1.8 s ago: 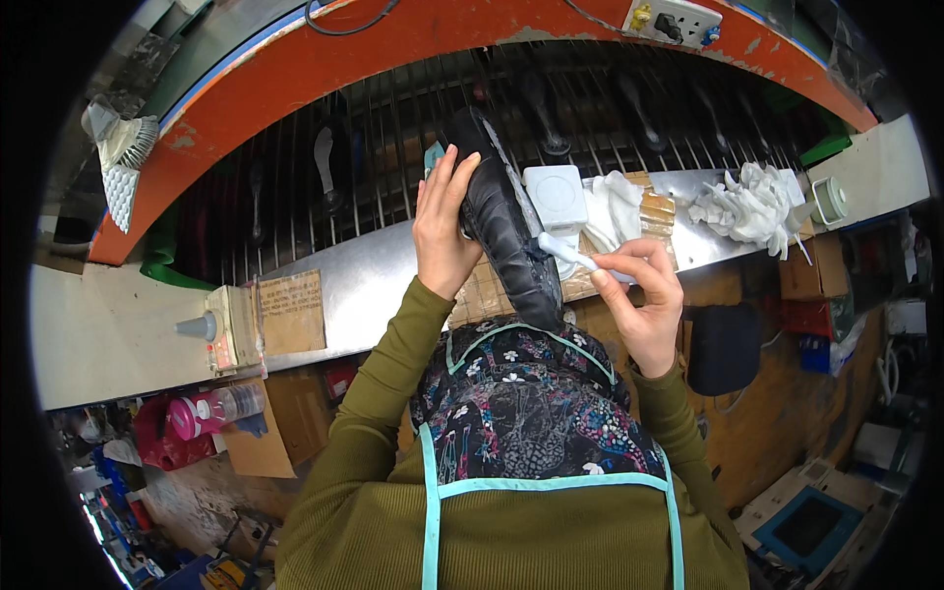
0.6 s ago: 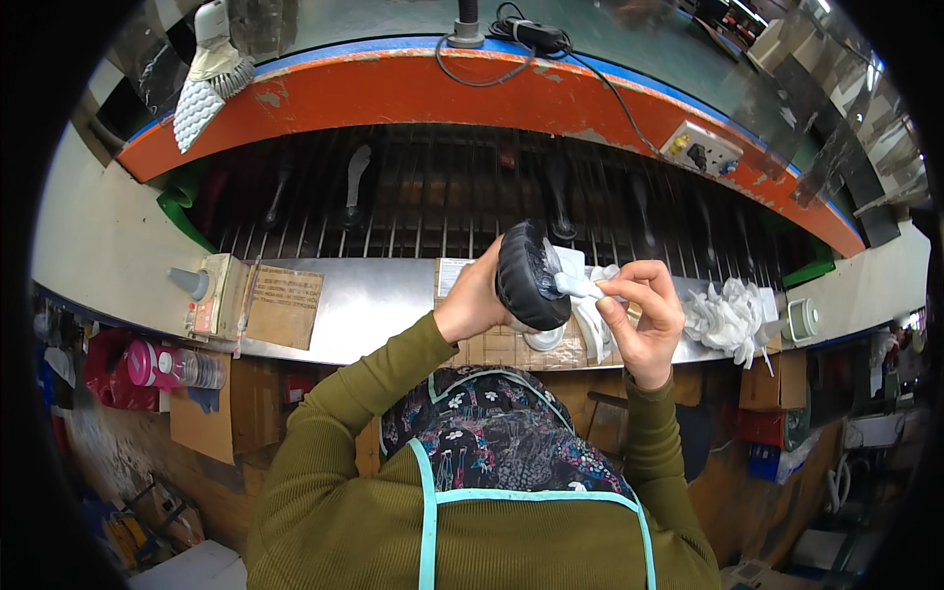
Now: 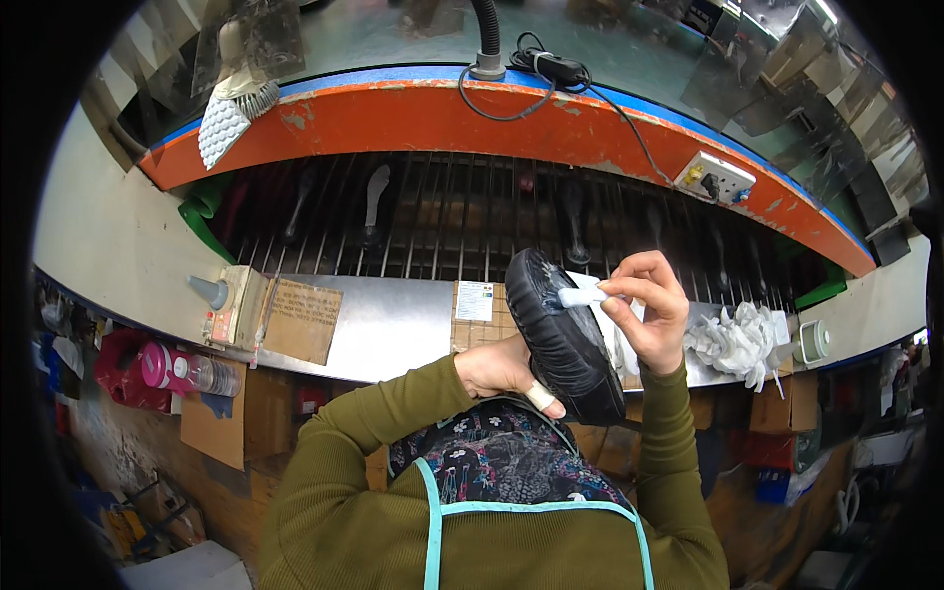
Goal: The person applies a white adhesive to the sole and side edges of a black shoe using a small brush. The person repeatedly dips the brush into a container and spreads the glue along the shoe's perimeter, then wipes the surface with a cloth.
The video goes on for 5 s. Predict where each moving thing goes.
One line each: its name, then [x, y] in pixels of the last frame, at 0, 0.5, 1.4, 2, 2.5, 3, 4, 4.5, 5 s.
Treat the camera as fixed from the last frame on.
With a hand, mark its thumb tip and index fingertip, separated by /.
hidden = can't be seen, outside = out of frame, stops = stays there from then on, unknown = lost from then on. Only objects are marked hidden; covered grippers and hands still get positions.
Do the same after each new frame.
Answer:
black shoe with teal last: [562, 336] [454, 311] [446, 309] [534, 293] [532, 295] [534, 291] [523, 302] [511, 312] [510, 307]
small white glue brush: [588, 296] [593, 366] [577, 363] [583, 275] [600, 206] [589, 250] [592, 285] [562, 339] [562, 318]
left hand: [560, 418]/[588, 360] [393, 347]/[442, 287] [400, 272]/[449, 270] [517, 313]/[526, 264] [518, 327]/[519, 266] [520, 299]/[527, 261] [499, 280]/[515, 266] [495, 298]/[501, 278] [495, 299]/[501, 276]
right hand: [598, 301]/[601, 286] [601, 375]/[604, 374] [585, 371]/[584, 369] [599, 299]/[605, 285] [616, 232]/[622, 219] [605, 264]/[612, 248] [604, 311]/[608, 299] [579, 361]/[581, 349] [576, 337]/[582, 322]

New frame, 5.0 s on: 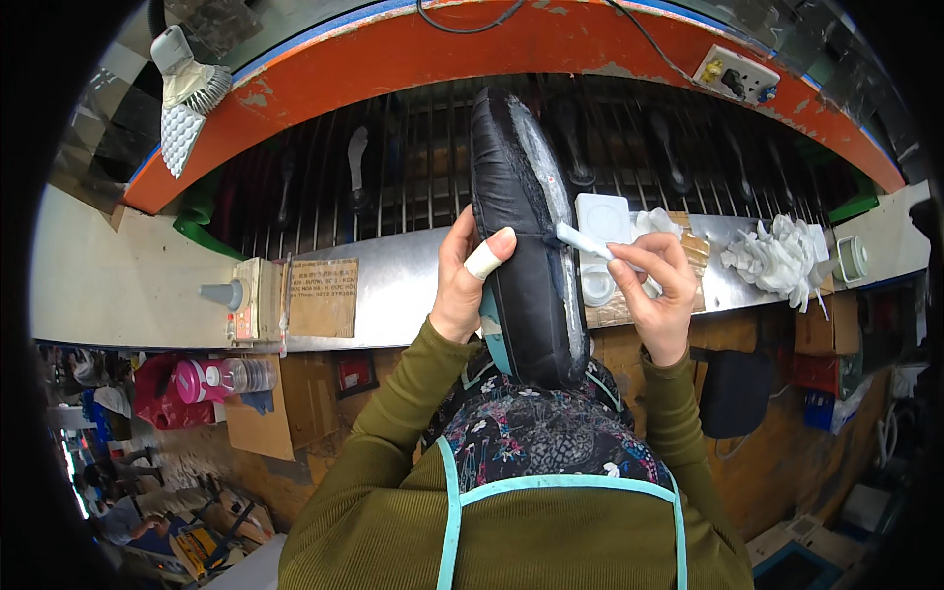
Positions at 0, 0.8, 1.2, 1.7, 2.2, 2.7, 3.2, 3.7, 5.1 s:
black shoe with teal last: [528, 240] [504, 221] [509, 233] [510, 274] [502, 318] [524, 342] [539, 338] [536, 297] [445, 157]
small white glue brush: [590, 245] [584, 308] [586, 310] [568, 290] [525, 288] [509, 300] [528, 288] [618, 241] [562, 133]
left hand: [509, 233]/[513, 207] [483, 196]/[489, 186] [486, 187]/[503, 195] [498, 212]/[536, 227] [517, 294]/[555, 318] [547, 334]/[594, 353] [552, 350]/[601, 364] [539, 324]/[593, 340] [426, 343]/[428, 325]
right hand: [610, 265]/[614, 247] [603, 319]/[603, 302] [607, 320]/[607, 301] [590, 292]/[584, 273] [543, 280]/[529, 262] [532, 284]/[515, 268] [547, 265]/[530, 252] [627, 229]/[616, 224] [568, 174]/[570, 136]

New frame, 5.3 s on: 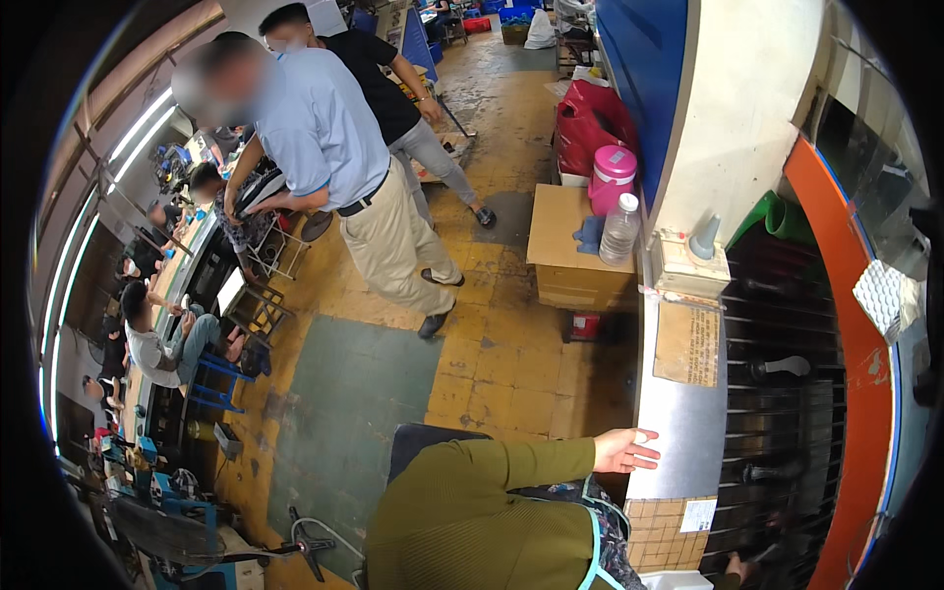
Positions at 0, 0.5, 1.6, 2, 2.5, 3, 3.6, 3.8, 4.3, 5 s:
black shoe marked 425: hidden [746, 562] [760, 406] [725, 480] [733, 565] [728, 559] [732, 544] [736, 541] [739, 543] [727, 535]
small white glue brush: [763, 553] outside outside outside outside [773, 587] [745, 580] [727, 581] [700, 583] [668, 580]
left hand: [647, 438]/[658, 438] [697, 505]/[692, 524] [725, 476]/[777, 442] [718, 524]/[768, 493] [734, 560]/[752, 558] [722, 551]/[739, 556] [732, 539]/[743, 546] [735, 536]/[750, 542] [738, 545]/[763, 539] [726, 536]/[759, 532]
right hand: [734, 555]/[755, 558] outside outside outside outside outside outside outside outside outside/[660, 589]

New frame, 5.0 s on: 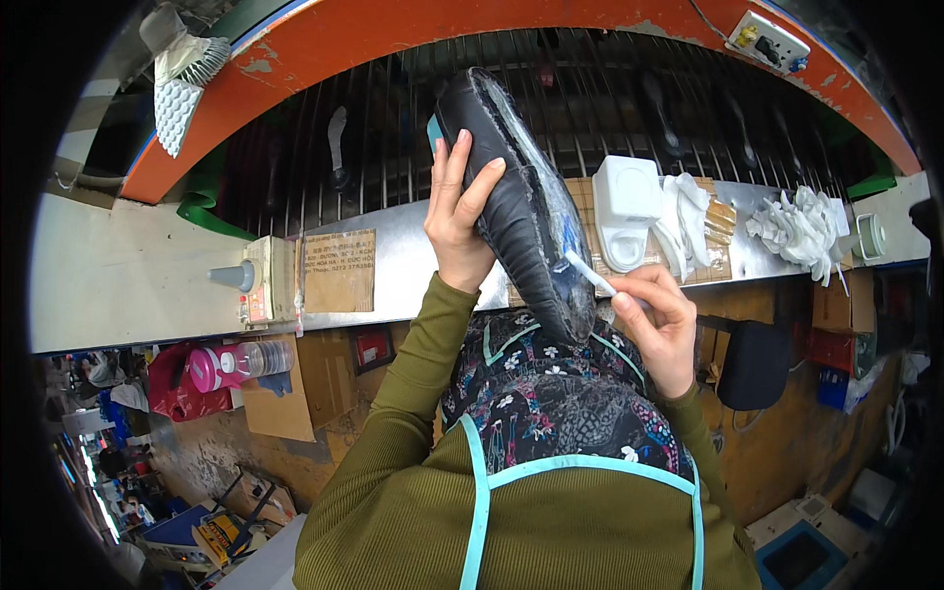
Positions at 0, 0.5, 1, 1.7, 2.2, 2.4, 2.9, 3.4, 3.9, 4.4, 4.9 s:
black shoe marked 425: [519, 204] [517, 204] [525, 211] [551, 234] [560, 239] [568, 242] [585, 257] [535, 252] [413, 220] [526, 190] [580, 189]
small white glue brush: [593, 276] [587, 226] [613, 301] [606, 264] [593, 238] [587, 228] [596, 238] [652, 230] [643, 260] [645, 195] [631, 155]
left hand: [523, 200]/[503, 161] [524, 199]/[505, 161] [516, 203]/[497, 155] [548, 233]/[534, 178] [567, 257]/[569, 218] [586, 294]/[598, 233] [591, 339]/[616, 273] [538, 321]/[551, 241] [322, 229]/[422, 154] [477, 199]/[516, 168] [575, 249]/[560, 160]
right hand: [615, 300]/[610, 282] [613, 244]/[610, 224] [631, 304]/[625, 288] [627, 274]/[622, 256] [626, 242]/[618, 224] [616, 233]/[611, 211] [625, 234]/[614, 214] [664, 254]/[661, 245] [652, 268]/[655, 268] [665, 230]/[667, 216] [653, 187]/[655, 167]

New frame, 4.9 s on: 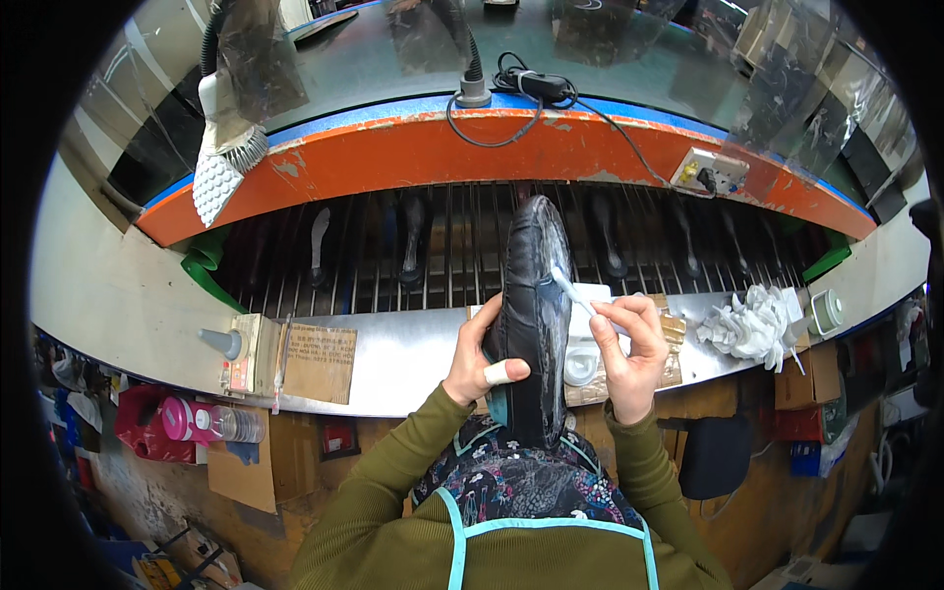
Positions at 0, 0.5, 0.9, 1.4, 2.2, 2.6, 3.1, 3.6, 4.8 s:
black shoe marked 425: [535, 320] [528, 326] [534, 324] [539, 323] [537, 352] [540, 352] [537, 353] [537, 348] [526, 323]
small white glue brush: [577, 294] [591, 251] [588, 273] [593, 288] [579, 355] [577, 358] [575, 370] [583, 368] [579, 351]
left hand: [527, 369]/[522, 293] [526, 384]/[507, 299] [525, 377]/[516, 294] [527, 349]/[537, 291] [516, 319]/[546, 326] [509, 323]/[540, 322] [514, 333]/[528, 319] [520, 335]/[528, 311] [522, 312]/[520, 288]
right hand: [593, 319]/[595, 303] [603, 272]/[607, 255] [601, 288]/[606, 271] [608, 301]/[613, 285] [600, 357]/[602, 344] [596, 374]/[595, 362] [590, 389]/[592, 376] [597, 380]/[599, 367] [594, 363]/[592, 350]

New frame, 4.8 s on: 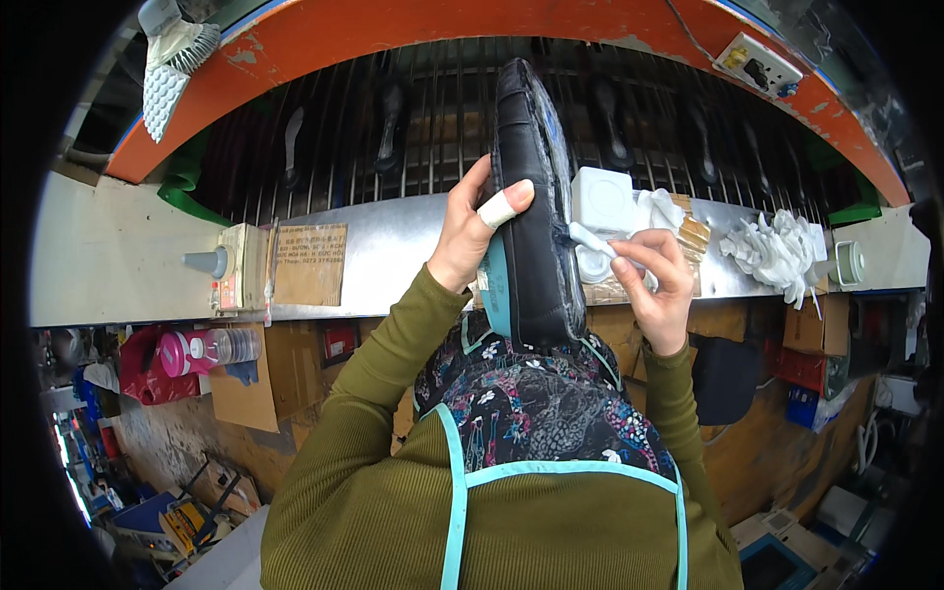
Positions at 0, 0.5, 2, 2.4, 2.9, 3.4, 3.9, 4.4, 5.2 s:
black shoe marked 425: [534, 204] [523, 194] [551, 297] [544, 263] [545, 204] [518, 209] [523, 207] [519, 203] [530, 185]
small white glue brush: [597, 243] [592, 271] [558, 273] [618, 203] [587, 191] [616, 282] [691, 279] [663, 172] [716, 181]
left hand: [528, 188]/[527, 162] [511, 164]/[516, 154] [559, 258]/[602, 310] [526, 187]/[592, 227] [486, 174]/[554, 180] [464, 179]/[540, 190] [473, 188]/[545, 198] [465, 182]/[543, 182] [476, 157]/[542, 160]
right hand: [614, 260]/[613, 243] [610, 283]/[607, 267] [584, 264]/[571, 248] [647, 230]/[645, 209] [622, 227]/[624, 206] [630, 302]/[626, 289] [704, 268]/[689, 265] [654, 188]/[659, 194] [712, 187]/[718, 186]

